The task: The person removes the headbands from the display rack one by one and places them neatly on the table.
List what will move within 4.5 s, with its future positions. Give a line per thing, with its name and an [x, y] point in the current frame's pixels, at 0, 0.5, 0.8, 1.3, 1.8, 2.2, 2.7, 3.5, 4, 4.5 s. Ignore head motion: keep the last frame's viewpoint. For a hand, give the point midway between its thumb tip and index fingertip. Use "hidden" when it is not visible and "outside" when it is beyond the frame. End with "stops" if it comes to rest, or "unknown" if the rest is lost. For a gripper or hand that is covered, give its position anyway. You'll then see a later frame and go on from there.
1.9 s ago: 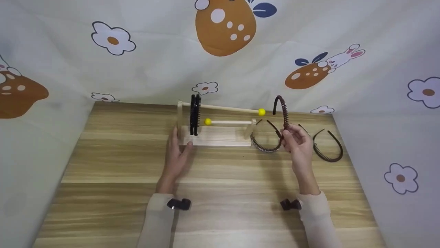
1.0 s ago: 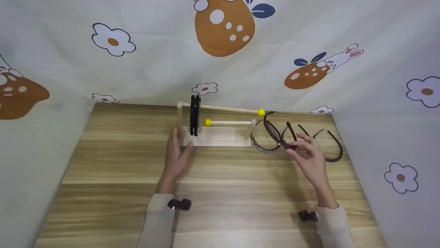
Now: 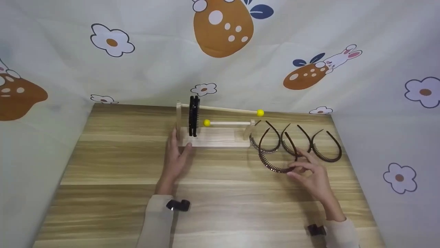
brown toothed headband: [278, 152] [272, 164] [270, 168] [269, 174] [268, 178] stops
right hand: [286, 172] [282, 182] [281, 186] [280, 192] [278, 195] [278, 196] [278, 197] [276, 191] [267, 177] [263, 159]

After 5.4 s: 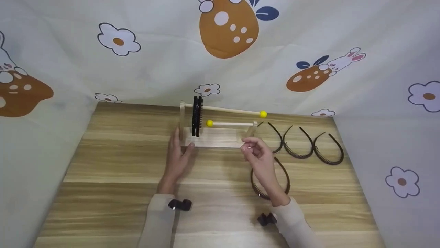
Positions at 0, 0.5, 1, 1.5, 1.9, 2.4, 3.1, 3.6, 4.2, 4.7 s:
black toothed headband: [199, 116] [199, 116] [199, 116] [199, 116] [199, 116] [199, 115] [201, 115] [204, 115] [208, 112] [211, 107]
right hand: [240, 147] [228, 142] [215, 136] [202, 130] [197, 126] [195, 127] [196, 125] [201, 123] [208, 120] [213, 117]

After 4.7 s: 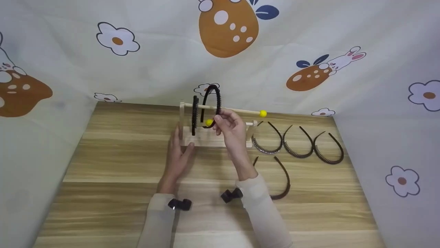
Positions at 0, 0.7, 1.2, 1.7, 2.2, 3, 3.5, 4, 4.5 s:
black toothed headband: [211, 106] [220, 102] [230, 100] [241, 101] [252, 101] [266, 101] [273, 104] [280, 114] [288, 122]
right hand: [213, 117] [223, 114] [234, 113] [245, 113] [256, 113] [270, 113] [276, 116] [283, 124] [288, 137]

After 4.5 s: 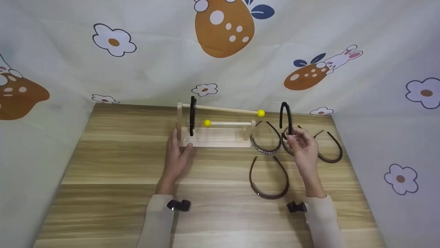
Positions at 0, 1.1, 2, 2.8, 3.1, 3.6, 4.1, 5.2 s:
black toothed headband: [286, 121] [297, 145] [303, 168] [308, 178] stops
right hand: [286, 136] [305, 161] [313, 186] [318, 196] [317, 196] [315, 197] [313, 194] [303, 167]

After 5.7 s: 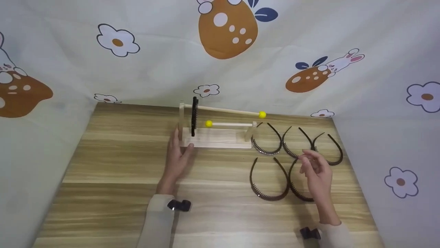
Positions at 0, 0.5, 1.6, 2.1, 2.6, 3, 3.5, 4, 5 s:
right hand: [301, 158] [287, 152] [250, 141] [232, 139] [212, 139] [199, 135] [189, 131] [190, 128] [195, 124]

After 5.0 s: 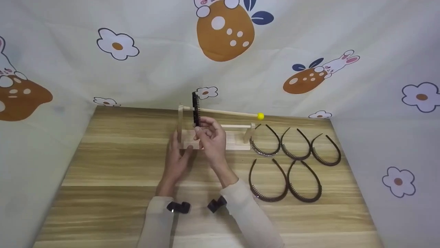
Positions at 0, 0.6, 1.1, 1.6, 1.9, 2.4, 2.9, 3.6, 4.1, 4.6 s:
black toothed headband: [196, 112] [200, 107] [205, 106] [215, 108] [223, 108] [236, 110] [249, 109] [267, 108] [272, 109] [285, 112]
right hand: [194, 126] [198, 123] [203, 122] [213, 124] [221, 124] [235, 125] [248, 123] [266, 123] [271, 124] [280, 129]

